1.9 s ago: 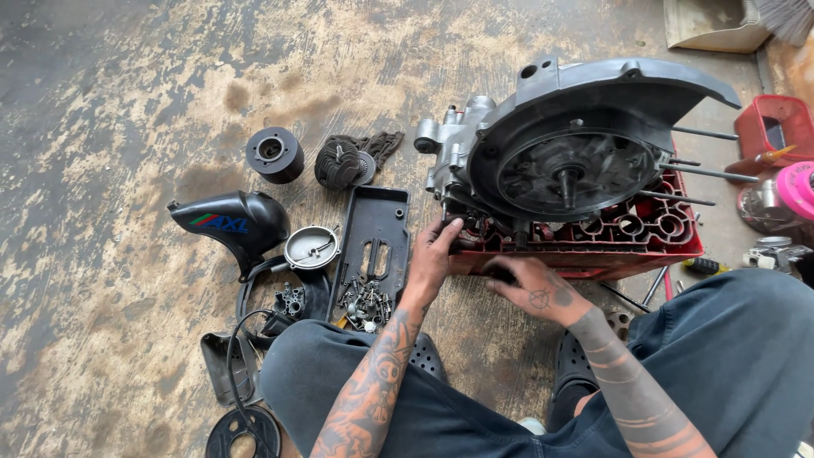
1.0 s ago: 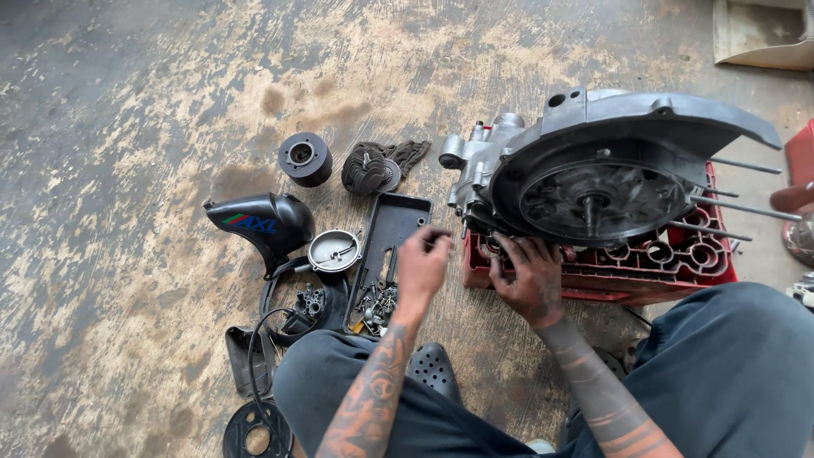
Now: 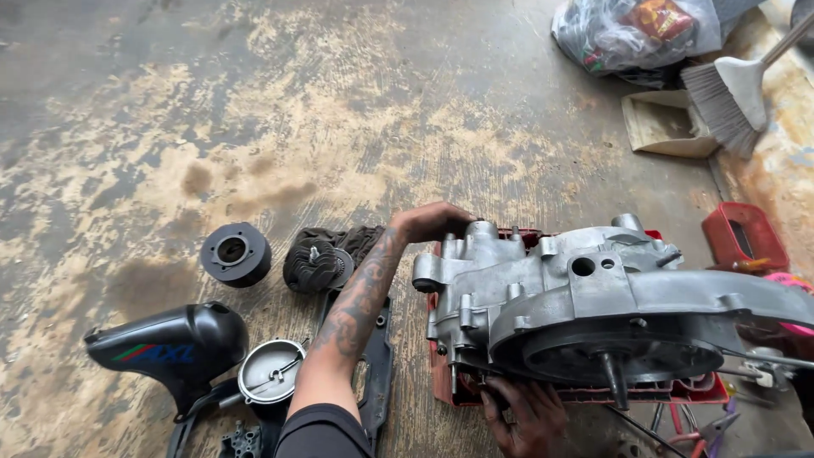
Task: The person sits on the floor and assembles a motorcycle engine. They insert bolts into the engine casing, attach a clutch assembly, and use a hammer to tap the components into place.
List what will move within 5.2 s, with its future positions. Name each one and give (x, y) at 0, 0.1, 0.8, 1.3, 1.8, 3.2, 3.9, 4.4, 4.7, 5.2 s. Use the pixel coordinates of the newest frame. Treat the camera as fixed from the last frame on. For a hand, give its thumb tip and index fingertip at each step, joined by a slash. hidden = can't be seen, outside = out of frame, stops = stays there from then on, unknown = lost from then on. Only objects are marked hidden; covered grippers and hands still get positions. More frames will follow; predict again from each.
left hand: (472, 219)/(465, 232) (473, 217)/(465, 231) (460, 216)/(460, 223) (467, 212)/(454, 221) (459, 217)/(452, 224) (469, 204)/(469, 216) (465, 206)/(466, 218) (461, 206)/(457, 214) stops
right hand: (485, 398)/(492, 380) (486, 399)/(491, 381) (471, 386)/(467, 366) (465, 374)/(474, 372) (466, 378)/(478, 372) (464, 365)/(477, 361) (466, 366)/(480, 358) (461, 364)/(479, 367) (461, 364)/(474, 360) (460, 369)/(475, 360)

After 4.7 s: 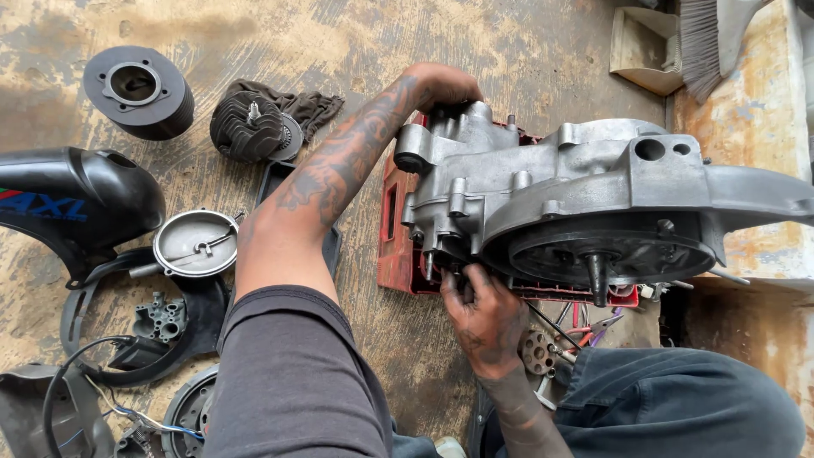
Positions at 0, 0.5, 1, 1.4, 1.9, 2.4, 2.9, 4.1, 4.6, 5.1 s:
left hand: (477, 106)/(470, 113) (474, 104)/(468, 111) (482, 106)/(478, 112) (492, 102)/(485, 115) (483, 100)/(481, 110) (484, 110)/(475, 114) (488, 110)/(478, 118) (486, 106)/(486, 116) (487, 102)/(488, 119) (490, 109)/(488, 124)
right hand: (451, 279)/(466, 278) (451, 284)/(465, 278) (459, 277)/(476, 274) (461, 276)/(478, 276) (455, 271)/(476, 276) (456, 270)/(478, 279) (456, 275)/(475, 281) (456, 270)/(479, 268) stops

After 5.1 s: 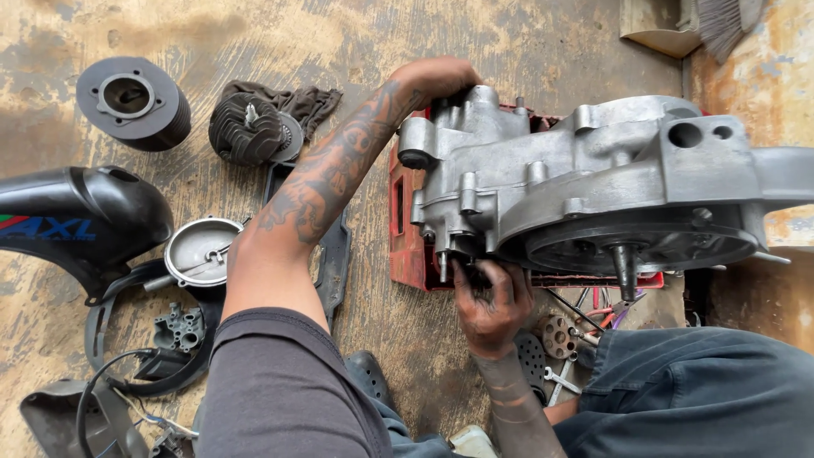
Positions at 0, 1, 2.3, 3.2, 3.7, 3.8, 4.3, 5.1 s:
right hand: (457, 264)/(482, 263) (460, 267)/(482, 267) (456, 275)/(472, 282) (452, 275)/(474, 274) (454, 272)/(471, 276) (455, 271)/(471, 278) (457, 274)/(478, 275) (458, 274)/(482, 274)

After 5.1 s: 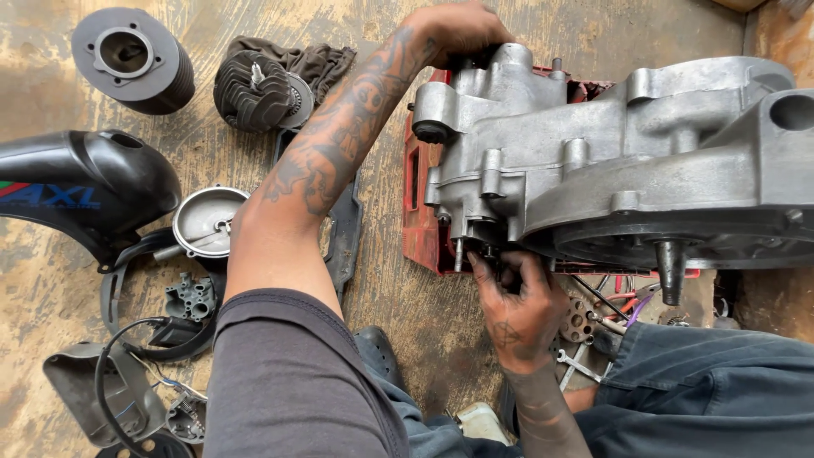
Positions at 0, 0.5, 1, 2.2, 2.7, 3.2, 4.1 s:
short steel gear selector rod: (490, 253) (496, 260) hidden hidden hidden hidden (449, 199)
left hand: (516, 47)/(509, 61) (508, 35)/(509, 51) (492, 16)/(477, 30) (513, 413)/(479, 365) outside (497, 287)/(468, 253) (475, 193)/(450, 180)
right hand: (477, 260)/(503, 262) (491, 303)/(525, 281) (722, 381)/(769, 376) (782, 441)/(803, 433) outside outside outside/(424, 5)

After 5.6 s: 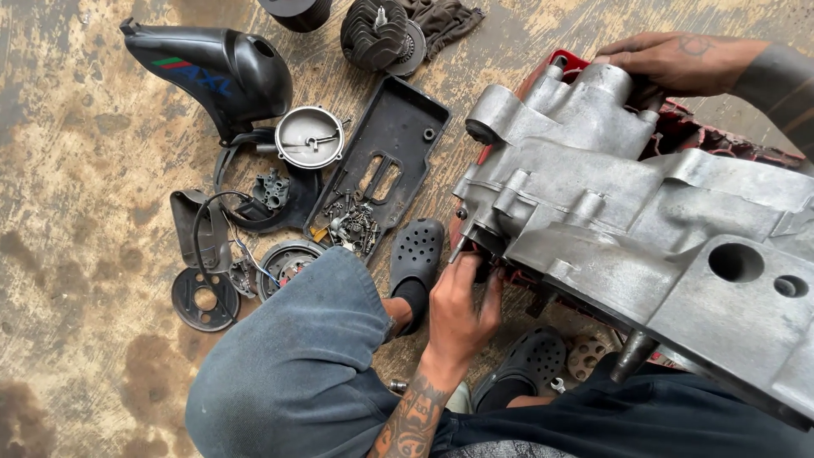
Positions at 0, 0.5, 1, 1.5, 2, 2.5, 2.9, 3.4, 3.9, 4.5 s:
left hand: (494, 278)/(485, 256) (499, 278)/(491, 266) (499, 282)/(488, 274) (489, 276)/(486, 273) (493, 281)/(486, 266) (492, 281)/(483, 269) (492, 282)/(485, 270) (504, 281)/(499, 256) (502, 285)/(495, 272) (496, 284)/(487, 280)
right hand: (614, 63)/(601, 58) (608, 62)/(602, 83) (627, 57)/(614, 63) (619, 59)/(608, 75) (612, 59)/(600, 71) (614, 58)/(600, 65) (607, 61)/(593, 71) (610, 59)/(602, 80) (613, 55)/(601, 64) (604, 59)/(603, 89)

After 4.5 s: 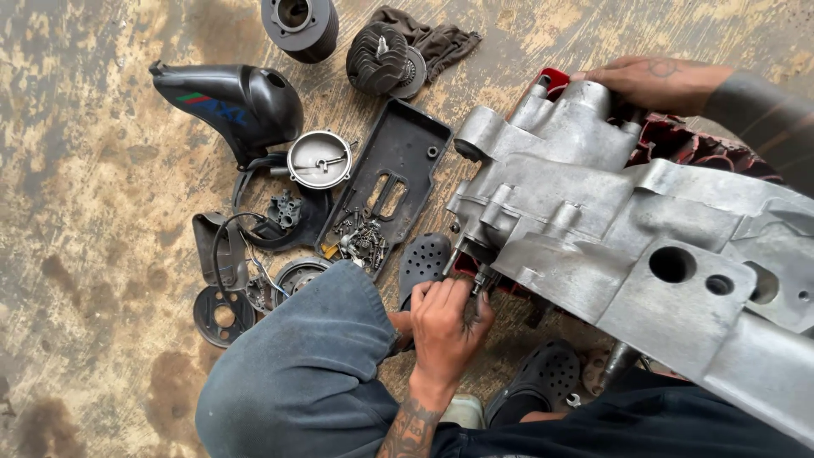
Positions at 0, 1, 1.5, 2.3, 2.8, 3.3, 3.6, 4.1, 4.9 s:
short steel gear selector rod: (482, 279) (474, 284) hidden hidden (499, 338) (498, 344) (504, 342) (502, 352) (482, 371)
left hand: (482, 296)/(474, 292) (463, 323)/(458, 291) (453, 344)/(450, 319) (435, 369)/(434, 350) (478, 358)/(487, 334) (468, 348)/(480, 343) (471, 369)/(481, 351) (513, 384)/(499, 376) (491, 408)/(476, 401)

